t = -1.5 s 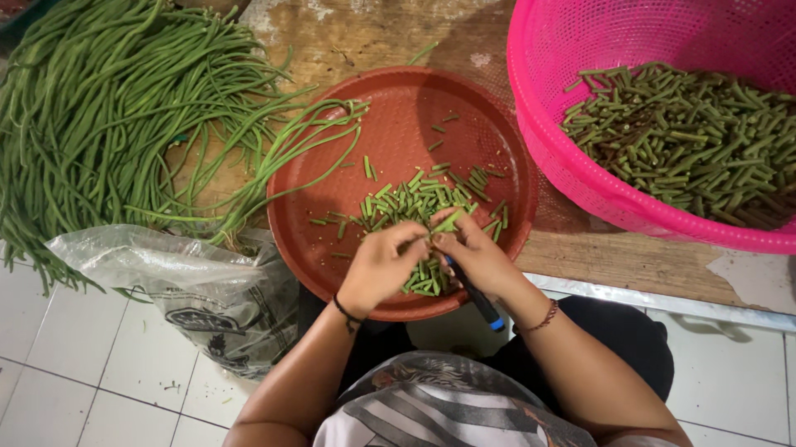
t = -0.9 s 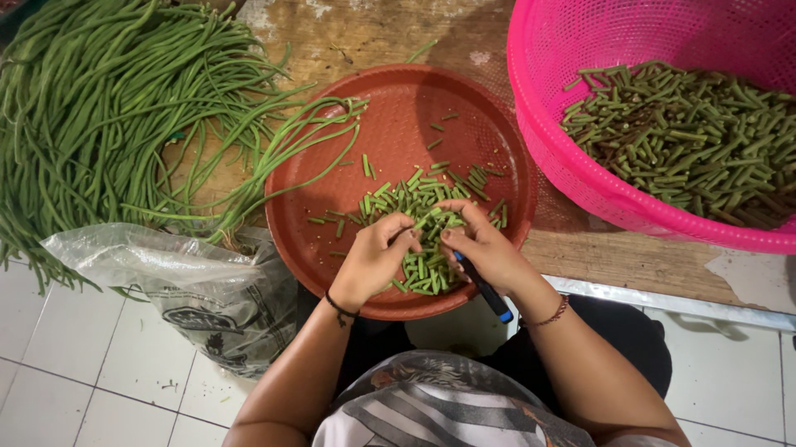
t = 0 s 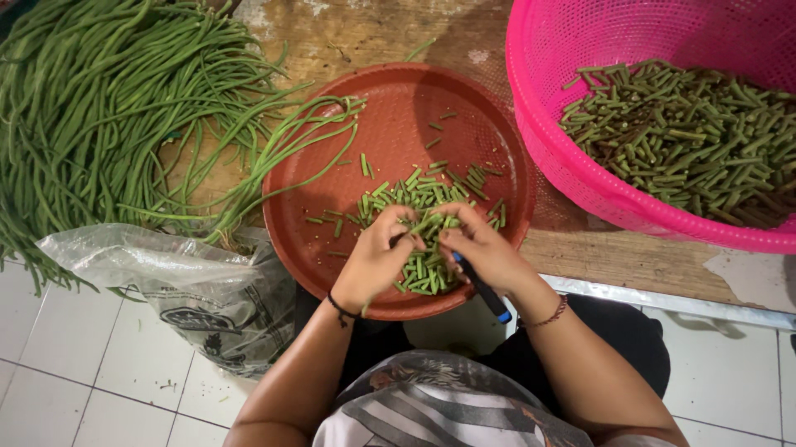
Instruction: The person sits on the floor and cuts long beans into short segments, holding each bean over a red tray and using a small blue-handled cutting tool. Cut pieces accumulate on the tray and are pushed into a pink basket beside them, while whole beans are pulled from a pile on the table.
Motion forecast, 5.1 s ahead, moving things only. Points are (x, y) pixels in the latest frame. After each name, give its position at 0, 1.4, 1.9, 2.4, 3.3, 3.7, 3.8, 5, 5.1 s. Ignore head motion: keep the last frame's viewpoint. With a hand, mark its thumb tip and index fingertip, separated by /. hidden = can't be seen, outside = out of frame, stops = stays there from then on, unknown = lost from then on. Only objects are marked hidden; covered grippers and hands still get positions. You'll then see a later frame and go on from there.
blue-handled cutter: (483, 289) (480, 296) (482, 296) (485, 295) (489, 292) (483, 290) (485, 290) (514, 285) (515, 281)
left hand: (413, 236)/(416, 224) (412, 234)/(415, 238) (411, 232)/(418, 229) (414, 234)/(416, 235) (409, 230)/(416, 231) (416, 237)/(425, 227) (408, 235)/(420, 221) (308, 183)/(309, 182) (262, 159)/(262, 165)
right hand: (442, 235)/(432, 215) (434, 242)/(428, 219) (434, 246)/(426, 221) (438, 243)/(431, 218) (444, 241)/(437, 215) (443, 236)/(441, 213) (440, 240)/(435, 210) (460, 237)/(461, 222) (459, 234)/(460, 216)

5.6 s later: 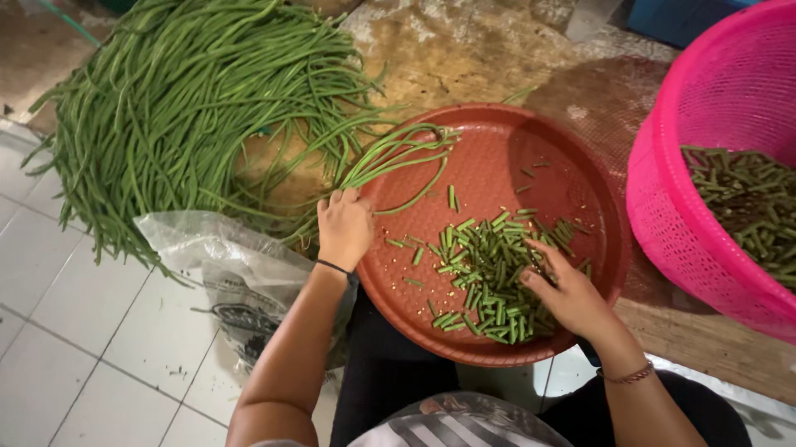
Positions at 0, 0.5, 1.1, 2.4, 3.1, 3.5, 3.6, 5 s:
blue-handled cutter: (582, 344) (520, 340) hidden (449, 290) (728, 328) (566, 366) (565, 373) (560, 333)
long green bean: (396, 209) (471, 295) (352, 308) (357, 247) (525, 285) (448, 346) (437, 351) (412, 289)
left hand: (369, 210)/(371, 208) (439, 322)/(442, 316) (369, 246)/(378, 245) (378, 254)/(369, 236) (339, 327)/(338, 318) (406, 345)/(400, 296) (458, 349)/(453, 292) (509, 253)/(515, 247)
right hand: (524, 275)/(527, 239) (471, 282)/(465, 267) (396, 276)/(382, 249) (392, 241)/(371, 225) (761, 264)/(776, 256) (543, 307)/(523, 274) (539, 314)/(518, 277) (529, 275)/(536, 235)

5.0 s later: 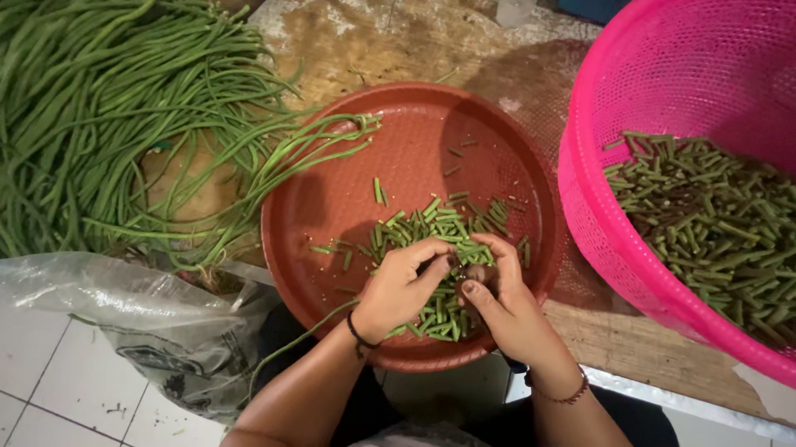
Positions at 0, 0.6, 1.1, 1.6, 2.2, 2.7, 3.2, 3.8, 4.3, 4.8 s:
blue-handled cutter: (504, 345) (496, 356) (469, 341) (474, 342) (480, 353) (476, 343) (482, 341) (482, 348) (467, 328) (479, 339)
long green bean: (330, 317) (324, 324) (305, 332) (289, 339) (285, 343) (285, 340) (282, 341) (277, 342) (284, 334) (284, 334)
left hand: (445, 262)/(453, 254) (447, 265)/(450, 264) (425, 261)/(426, 263) (424, 253)/(428, 252) (422, 253)/(430, 259) (423, 263)/(419, 271) (417, 254)/(424, 255) (422, 253)/(438, 241) (420, 253)/(437, 241) (414, 248)/(420, 246)
right hand: (469, 284)/(475, 239) (460, 288)/(463, 262) (440, 270)/(443, 254) (439, 270)/(435, 242) (437, 281)/(445, 233) (439, 265)/(444, 246) (447, 264)/(446, 240) (445, 272)/(453, 231) (438, 242)/(444, 223) (444, 262)/(448, 225)

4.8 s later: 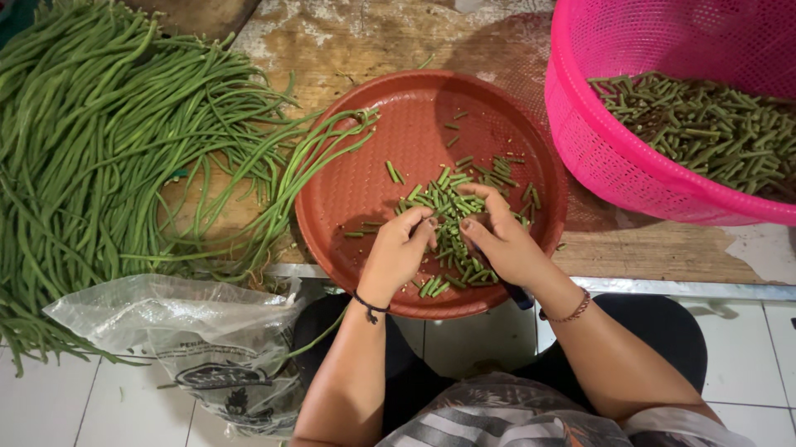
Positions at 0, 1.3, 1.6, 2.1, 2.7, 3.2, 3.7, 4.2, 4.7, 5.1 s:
blue-handled cutter: (510, 287) (508, 293) (510, 294) (504, 297) (512, 292) (509, 300) (494, 291) (496, 286) (511, 285) (508, 293)
long green bean: (331, 328) (337, 321) (338, 308) (339, 303) (338, 299) (342, 298) (341, 293) (343, 293) (344, 294) (349, 291)
left hand: (432, 221)/(436, 220) (434, 223)/(434, 215) (432, 223)/(433, 211) (437, 226)/(437, 220) (431, 231)/(429, 224) (432, 230)/(432, 224) (428, 227)/(424, 224) (428, 226)/(424, 208) (430, 225)/(430, 215) (433, 222)/(433, 216)
right hand: (463, 226)/(458, 194) (451, 232)/(443, 207) (458, 237)/(455, 193) (449, 232)/(448, 209) (459, 231)/(454, 207) (452, 241)/(450, 207) (441, 229)/(440, 212) (446, 229)/(442, 209) (460, 231)/(452, 195) (453, 234)/(449, 191)

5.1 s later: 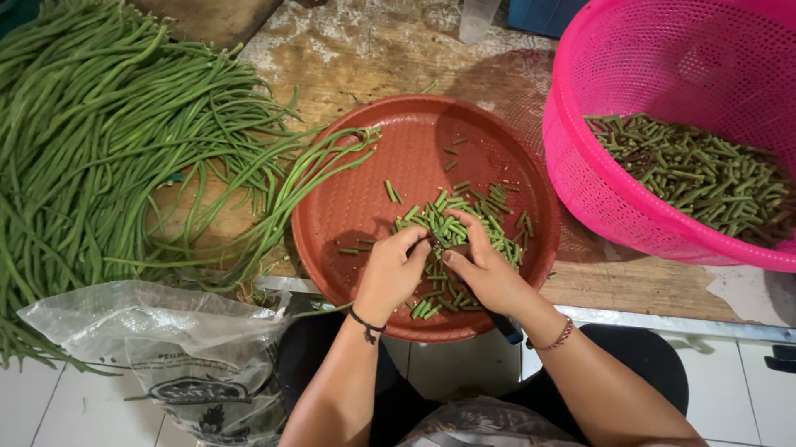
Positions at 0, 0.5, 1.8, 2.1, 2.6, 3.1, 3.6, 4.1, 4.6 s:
blue-handled cutter: (498, 318) (502, 321) (509, 310) (516, 311) (507, 318) (509, 305) (509, 318) (513, 315) (515, 315)
long green bean: (338, 308) (337, 311) (336, 300) (345, 288) (365, 273) (433, 246) (436, 246) (432, 244) (438, 247)
left hand: (427, 243)/(427, 236) (421, 249)/(421, 215) (425, 253)/(416, 210) (426, 246)/(428, 236) (438, 256)/(437, 255) (433, 247)/(432, 235) (433, 251)/(436, 246) (432, 255)/(434, 244) (434, 250)/(439, 253)
right hand: (446, 256)/(445, 213) (443, 258)/(434, 232) (455, 260)/(441, 238) (459, 259)/(450, 220) (451, 256)/(447, 235) stops

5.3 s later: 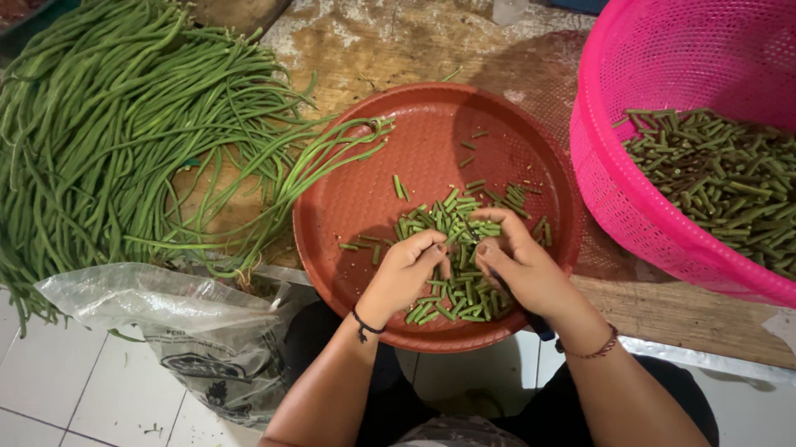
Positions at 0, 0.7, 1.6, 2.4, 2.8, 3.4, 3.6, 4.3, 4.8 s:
blue-handled cutter: (527, 313) (526, 325) (526, 324) (525, 324) (520, 288) (490, 282) (490, 284) (436, 367) (422, 398)
long green bean: hidden hidden hidden hidden hidden hidden (276, 143) (412, 307) (388, 378)
left hand: (442, 251)/(450, 251) (436, 249)/(447, 245) (442, 253)/(451, 257) (453, 249)/(453, 256) (439, 234)/(436, 231) (265, 187)/(261, 189) (252, 141)/(248, 141) (378, 301)/(393, 282) (336, 314)/(367, 299)
right hand: (477, 251)/(470, 219) (466, 268)/(456, 237) (465, 264)/(458, 239) (468, 254)/(469, 234) (476, 231)/(477, 220) (451, 223)/(454, 183) (444, 230)/(435, 195) (424, 384)/(403, 370) (424, 417)/(397, 409)

